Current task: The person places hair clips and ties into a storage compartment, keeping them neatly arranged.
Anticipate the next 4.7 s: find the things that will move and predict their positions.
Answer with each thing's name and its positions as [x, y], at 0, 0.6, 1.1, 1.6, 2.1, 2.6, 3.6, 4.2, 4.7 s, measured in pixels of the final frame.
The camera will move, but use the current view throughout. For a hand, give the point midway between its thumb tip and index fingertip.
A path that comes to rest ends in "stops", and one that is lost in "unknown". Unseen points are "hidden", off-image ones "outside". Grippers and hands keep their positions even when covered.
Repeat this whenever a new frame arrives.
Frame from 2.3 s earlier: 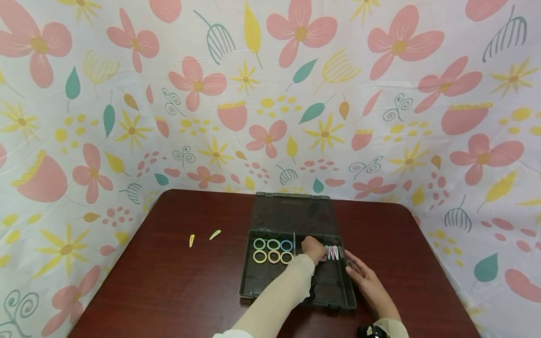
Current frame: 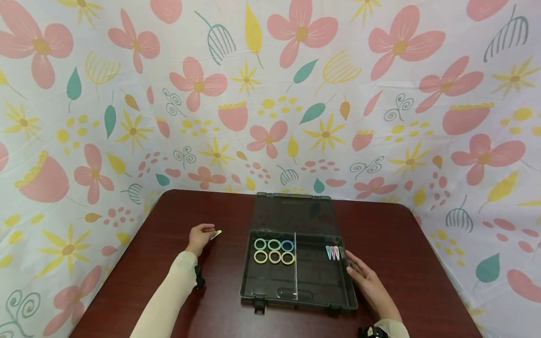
light green snap hair clip: [216, 234] [218, 232] [226, 227] [255, 216] [294, 218] [320, 229] [325, 249] stops
left hand: [223, 230] [227, 233] [235, 224] [264, 214] [302, 214] [330, 227] [333, 249] stops

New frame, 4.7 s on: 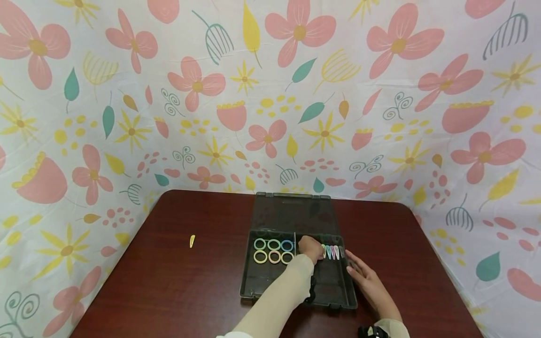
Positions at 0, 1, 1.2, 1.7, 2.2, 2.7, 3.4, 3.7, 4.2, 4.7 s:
yellow snap hair clip: [192, 240] [192, 240] [192, 240] [192, 240] [192, 240] [193, 240] [199, 234] [219, 220] [268, 212] [306, 218]
left hand: [332, 250] [297, 218] [265, 215] [207, 222] [196, 237] [199, 240] [207, 231] [227, 217] [277, 209] [315, 216]

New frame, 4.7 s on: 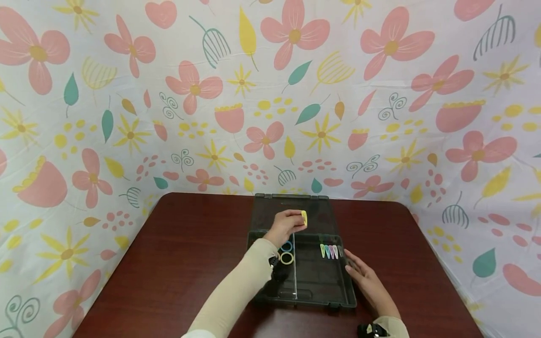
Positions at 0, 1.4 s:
yellow snap hair clip: [304, 218] [318, 249]
left hand: [313, 216] [323, 248]

